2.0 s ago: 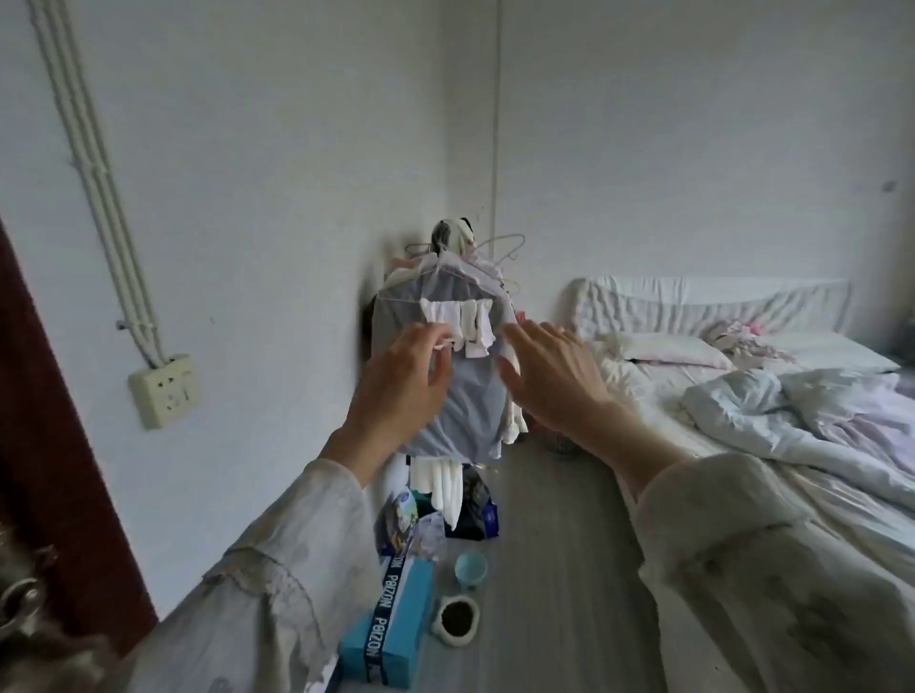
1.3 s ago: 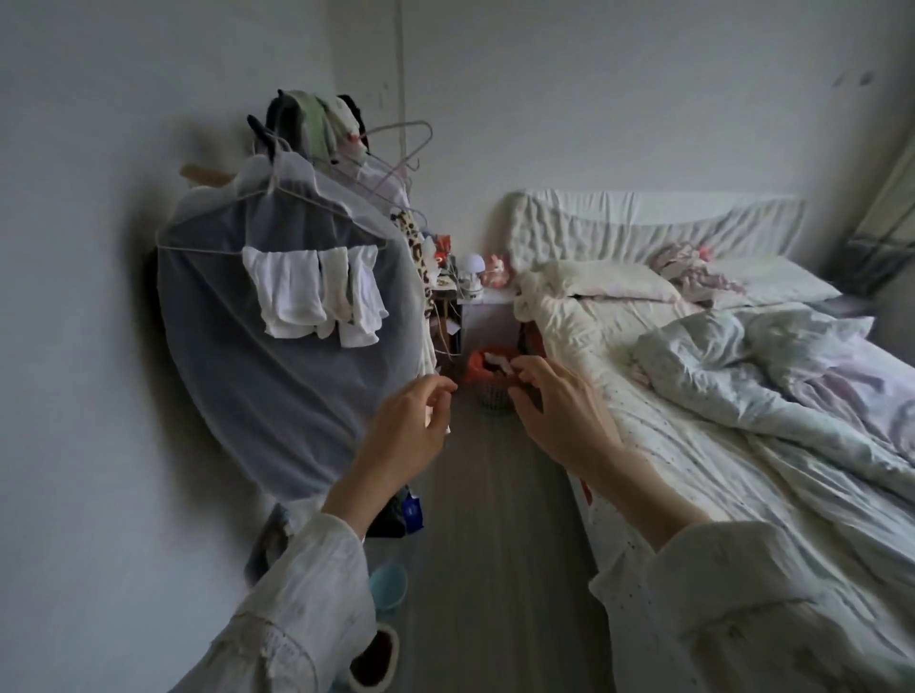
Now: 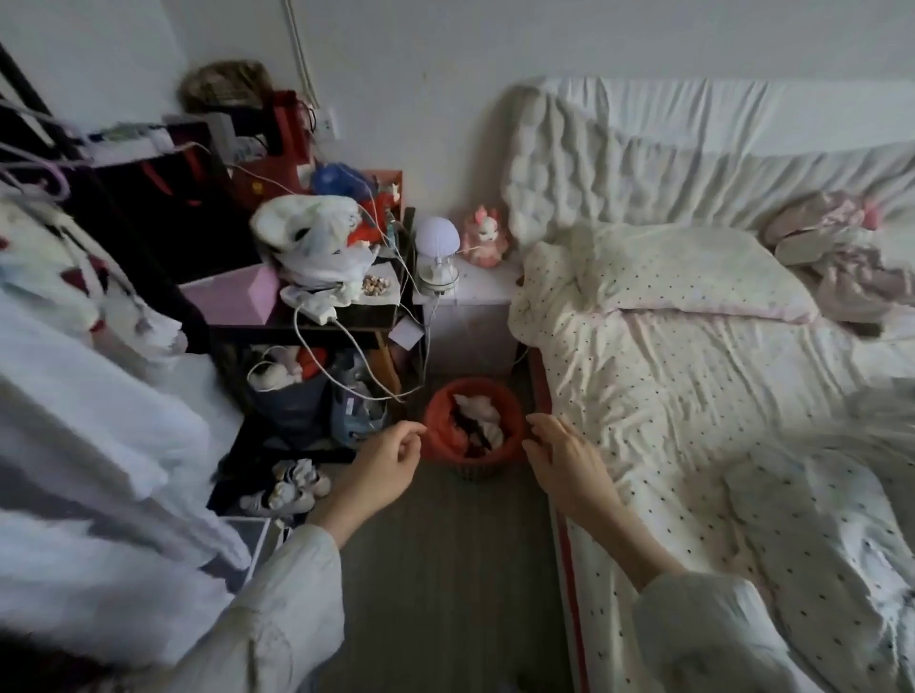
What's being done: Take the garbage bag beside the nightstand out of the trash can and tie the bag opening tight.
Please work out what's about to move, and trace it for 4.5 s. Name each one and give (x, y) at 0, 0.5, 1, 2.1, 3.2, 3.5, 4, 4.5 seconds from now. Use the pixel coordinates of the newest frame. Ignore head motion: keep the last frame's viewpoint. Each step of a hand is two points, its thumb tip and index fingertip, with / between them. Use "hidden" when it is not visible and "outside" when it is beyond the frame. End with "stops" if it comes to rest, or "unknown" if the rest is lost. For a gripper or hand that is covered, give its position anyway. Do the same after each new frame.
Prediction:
red plastic garbage bag: (473, 423) (473, 423) (473, 423) (447, 427) (447, 435) stops
left hand: (419, 436)/(428, 425) (437, 434)/(436, 420) (438, 431)/(426, 424) (395, 429)/(394, 423) (400, 418)/(399, 416) (418, 401)/(418, 399) (410, 380)/(414, 379) (426, 394)/(425, 381)
right hand: (525, 435)/(524, 412) (491, 434)/(492, 416) (464, 460)/(465, 451) (493, 432)/(500, 430) (497, 436)/(505, 442) (509, 422)/(505, 419) (487, 391)/(481, 389) (480, 391)/(486, 373)

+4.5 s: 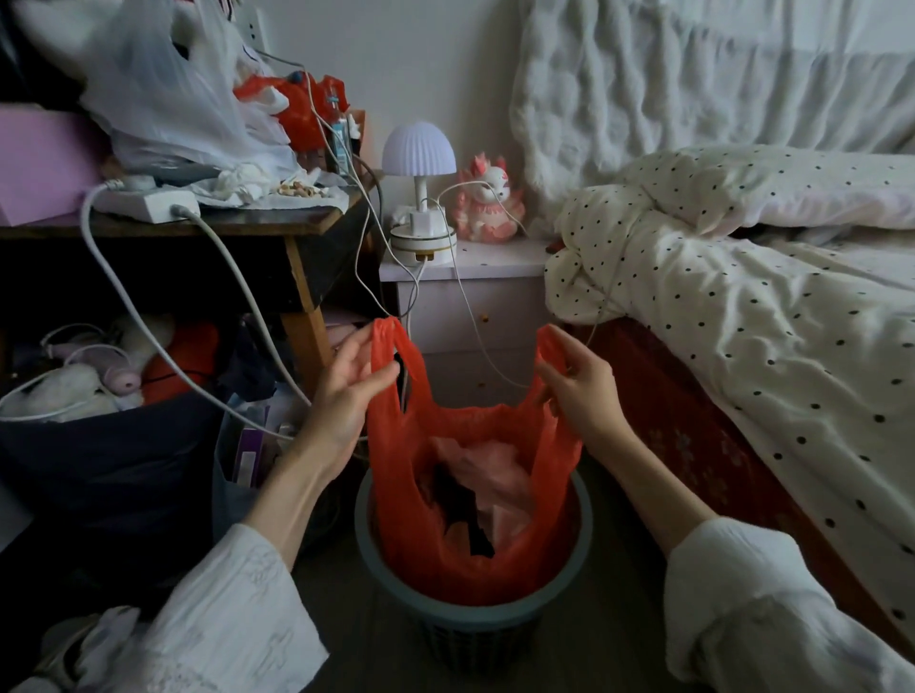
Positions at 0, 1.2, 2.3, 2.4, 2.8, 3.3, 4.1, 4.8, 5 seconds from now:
red plastic garbage bag: (472, 493) (475, 518) (478, 493) (481, 477) (446, 400) (247, 593) outside outside outside
left hand: (400, 363)/(395, 320) (422, 417)/(424, 414) (403, 371)/(415, 383) (397, 349)/(407, 364) (323, 193)/(334, 216) (65, 325)/(80, 358) (208, 620)/(195, 627) (273, 614)/(263, 626) (266, 624)/(251, 641)
right hand: (537, 362)/(544, 321) (551, 427)/(537, 439) (549, 373)/(538, 392) (552, 343)/(541, 363) (520, 175)/(505, 206) (295, 278)/(271, 325) (305, 561)/(307, 586) (267, 555)/(258, 597) (285, 544)/(290, 587)

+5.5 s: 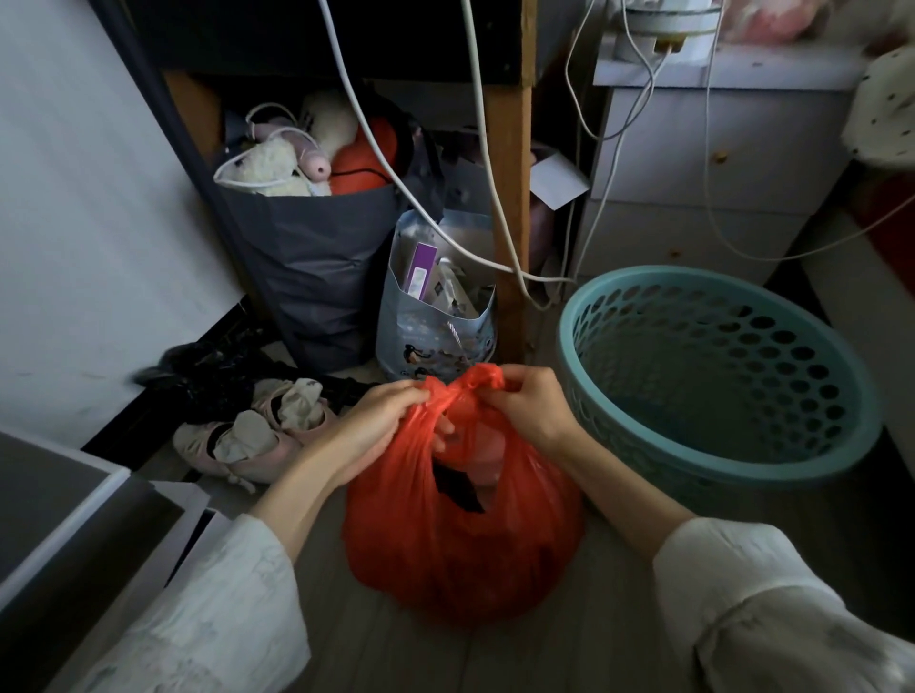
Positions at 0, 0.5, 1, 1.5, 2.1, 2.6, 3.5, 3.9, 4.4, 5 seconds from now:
red plastic garbage bag: (463, 514) (455, 506) (437, 507) (438, 528) (439, 567) (435, 571) (436, 584) (438, 591) (426, 582) (435, 556)
left hand: (431, 396)/(449, 401) (387, 348)/(367, 335) (327, 372)/(339, 380) (320, 430)/(326, 429) (339, 445)/(346, 437) (359, 447)/(384, 453) (341, 455)/(362, 471) (374, 392)/(383, 429) (393, 397)/(401, 382) (403, 428)/(386, 472)
right hand: (476, 387)/(469, 384) (451, 379)/(449, 381) (454, 387)/(444, 415) (531, 435)/(554, 468) (529, 472)/(509, 479) (499, 507)/(502, 500) (499, 459)/(499, 500) (424, 434)/(426, 470) (401, 462)/(415, 493) (461, 437)/(462, 473)

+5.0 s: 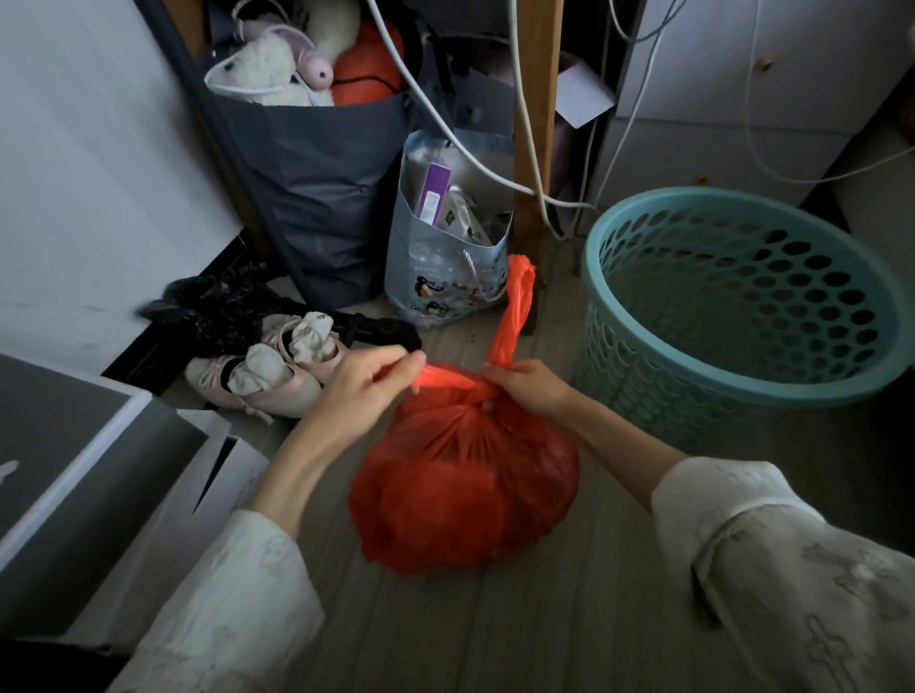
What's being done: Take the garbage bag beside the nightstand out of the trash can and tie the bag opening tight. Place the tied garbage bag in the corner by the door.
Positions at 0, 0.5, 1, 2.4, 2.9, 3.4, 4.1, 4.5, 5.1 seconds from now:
red plastic garbage bag: (462, 476) (466, 490) (473, 492) (483, 493) (483, 485) (489, 478) (511, 446) hidden hidden
left hand: (428, 352)/(413, 394) (467, 415)/(473, 413) (477, 419)/(482, 410) (486, 410)/(488, 380) (475, 397)/(477, 389) (438, 416)/(450, 409) (404, 362)/(425, 354) unknown
right hand: (482, 366)/(484, 400) (467, 397)/(458, 413) (481, 430)/(479, 423) (511, 417)/(508, 390) (499, 399)/(509, 384) (523, 399)/(539, 398) (494, 385)/(509, 395) unknown

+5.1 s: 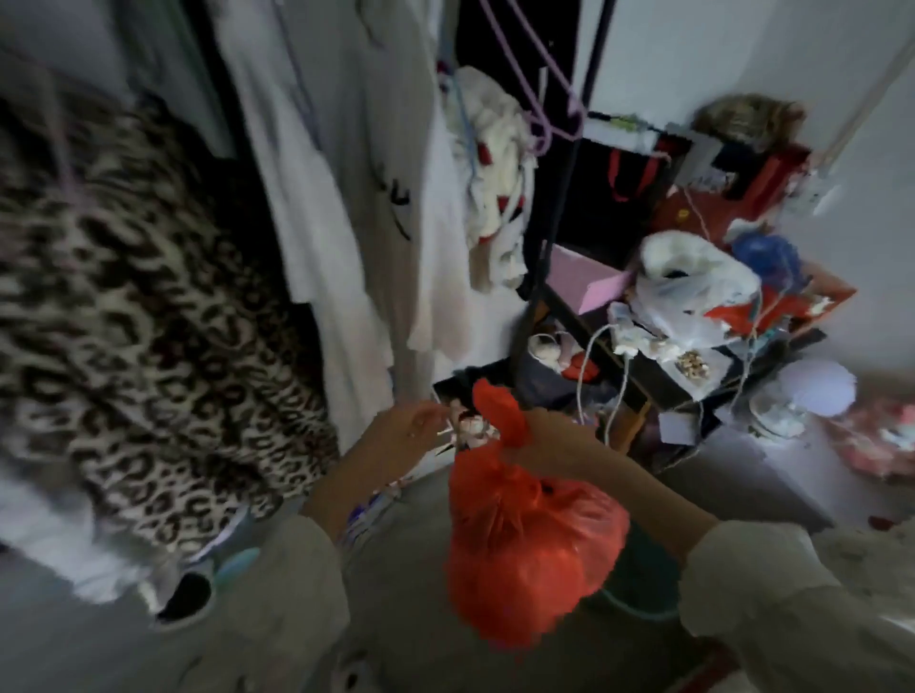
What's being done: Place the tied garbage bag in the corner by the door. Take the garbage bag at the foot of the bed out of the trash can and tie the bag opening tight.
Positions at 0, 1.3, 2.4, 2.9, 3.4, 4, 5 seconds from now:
red plastic garbage bag: (526, 543) outside hidden outside outside outside hidden
right hand: (500, 448)/(510, 446) outside unknown

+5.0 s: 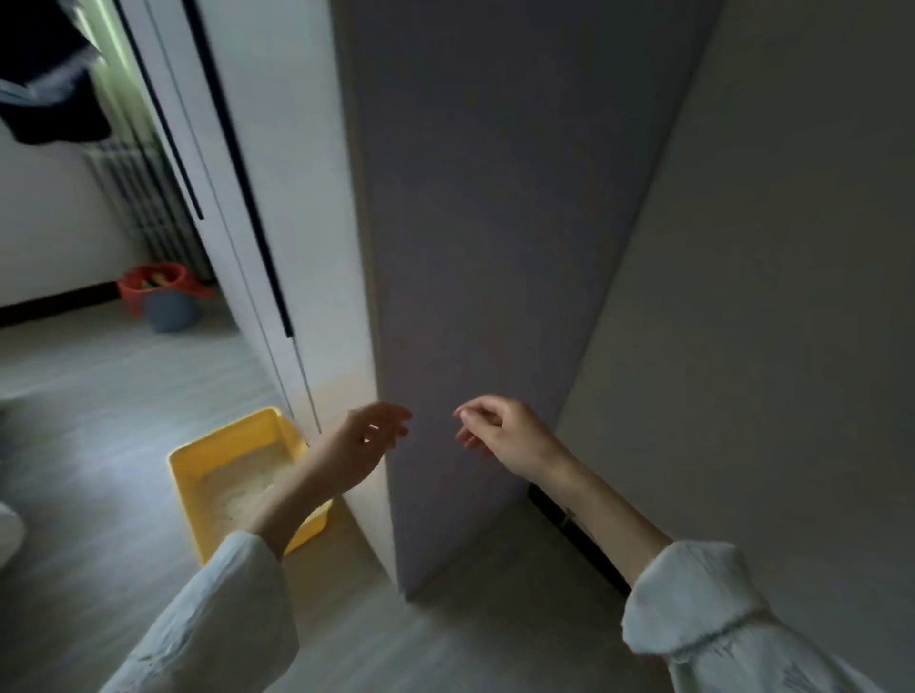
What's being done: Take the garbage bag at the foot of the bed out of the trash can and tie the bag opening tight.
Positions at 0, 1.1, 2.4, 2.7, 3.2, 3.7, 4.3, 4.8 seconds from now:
left hand: (387, 422)/(410, 410) outside outside outside outside outside outside outside
right hand: (461, 409)/(451, 417) outside/(8, 186) outside outside outside outside outside outside

